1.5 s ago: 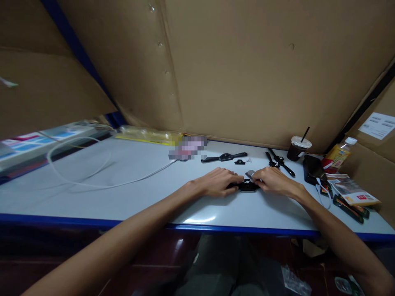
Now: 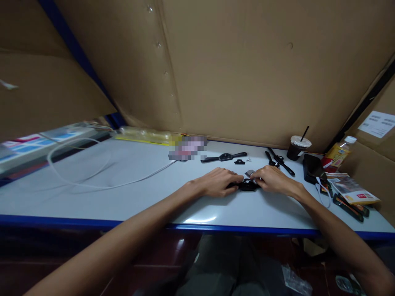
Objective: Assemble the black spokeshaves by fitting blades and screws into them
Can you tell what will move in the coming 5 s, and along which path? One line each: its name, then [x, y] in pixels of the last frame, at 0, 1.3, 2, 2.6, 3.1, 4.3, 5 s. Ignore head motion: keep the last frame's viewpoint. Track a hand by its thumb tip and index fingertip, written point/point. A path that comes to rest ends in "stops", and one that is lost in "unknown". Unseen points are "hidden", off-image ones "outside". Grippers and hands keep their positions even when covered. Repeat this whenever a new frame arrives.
black spokeshave: [248, 186] [243, 185] [251, 184] [269, 181] [263, 168] hidden [264, 164]
black spokeshave: [226, 157] [226, 157] [226, 156] [225, 155] [226, 156] [236, 183] [240, 183]
left hand: [235, 188]/[235, 188] [235, 187]/[237, 188] [222, 160]/[223, 156] [221, 159]/[222, 155] [226, 159]/[225, 154] [241, 176]/[237, 180] [244, 172]/[248, 169]
right hand: [258, 180]/[252, 184] [246, 179]/[247, 180] [246, 187]/[249, 179] [267, 182]/[269, 179] [256, 163]/[257, 158] [251, 169]/[241, 169] [260, 161]/[254, 161]

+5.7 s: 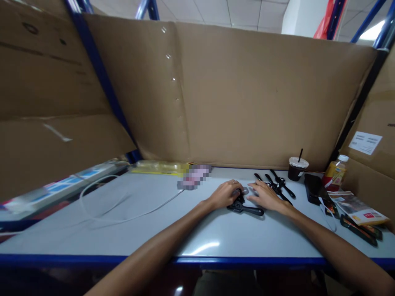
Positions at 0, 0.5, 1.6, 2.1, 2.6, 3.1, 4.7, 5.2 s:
black spokeshave: [237, 206] [238, 205] [241, 211] [238, 218] [237, 220] [236, 218] hidden [238, 213]
grey slotted spokeshave blade: [252, 192] [247, 189] [241, 206] [237, 215] [237, 218] [236, 216] hidden [238, 212]
left hand: [237, 193]/[244, 191] [224, 184]/[229, 184] [234, 197]/[233, 197] [229, 215]/[221, 216] [229, 216]/[220, 219] [229, 216]/[222, 215] unknown
right hand: [248, 197]/[247, 189] [248, 195]/[247, 189] [243, 201]/[247, 205] [237, 206]/[244, 210] [237, 208]/[240, 213] [237, 205]/[241, 211] unknown

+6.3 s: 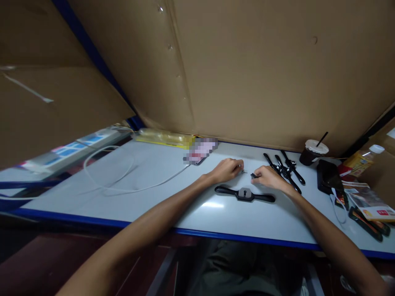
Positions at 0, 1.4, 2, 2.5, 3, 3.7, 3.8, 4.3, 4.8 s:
black spokeshave: [245, 195] [245, 195] [245, 195] [244, 195] [252, 184] stops
small black cap plate: [254, 176] [245, 194] [245, 194] [244, 194] [252, 183] [252, 181] stops
small silver screw: [244, 172] [254, 173] [248, 172] hidden hidden hidden hidden [252, 177] [255, 176]
left hand: [239, 168]/[241, 171] [239, 171]/[240, 171] [241, 174]/[245, 174] [231, 195]/[230, 191] [242, 182]/[242, 182] [244, 179]/[243, 181] [245, 180]/[243, 181] [249, 186]/[240, 182] [249, 185]/[239, 182]
right hand: [252, 182]/[261, 182] [252, 173]/[252, 176] [247, 176]/[247, 175] [262, 171]/[260, 171] [254, 173]/[254, 175] [252, 176]/[253, 181] [252, 176]/[252, 181] [254, 175]/[256, 179] [258, 170]/[258, 175]

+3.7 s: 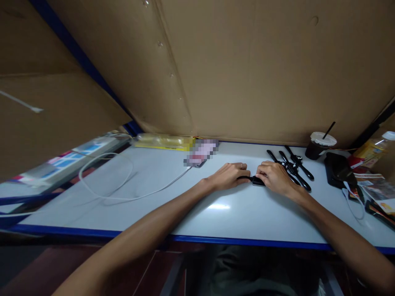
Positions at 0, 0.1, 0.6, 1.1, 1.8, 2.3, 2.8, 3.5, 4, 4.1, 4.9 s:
black spokeshave: [257, 181] [258, 181] [259, 181] [260, 180] [258, 180] [258, 180] [258, 180] [257, 177] [261, 175] stops
small black cap plate: [257, 179] [258, 179] [259, 180] [260, 179] [258, 179] [258, 178] [258, 178] [257, 176] [261, 173] stops
left hand: [249, 179]/[248, 180] [250, 179]/[248, 180] [255, 185]/[245, 182] [255, 185]/[244, 182] [256, 184]/[244, 182] [255, 184]/[245, 182] [255, 184]/[245, 181] [257, 182]/[246, 180] [263, 181]/[255, 173] [264, 183]/[257, 173] [262, 180]/[261, 170]
right hand: [257, 174]/[258, 179] [257, 175]/[258, 179] [259, 174]/[261, 177] [263, 168]/[264, 173] [261, 174]/[264, 182] [259, 173]/[265, 183] [260, 172]/[260, 175] [258, 171]/[261, 176] [266, 163]/[266, 167] [266, 165]/[265, 167] [261, 170]/[265, 175]

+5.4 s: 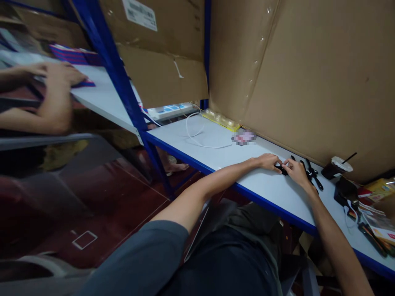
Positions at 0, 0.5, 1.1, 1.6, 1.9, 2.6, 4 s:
right hand: [283, 166]/[283, 166] [284, 166]/[283, 166] [284, 168]/[283, 171] [284, 167]/[282, 166] [286, 169]/[283, 168] [291, 173]/[286, 172] [290, 175]/[282, 172]

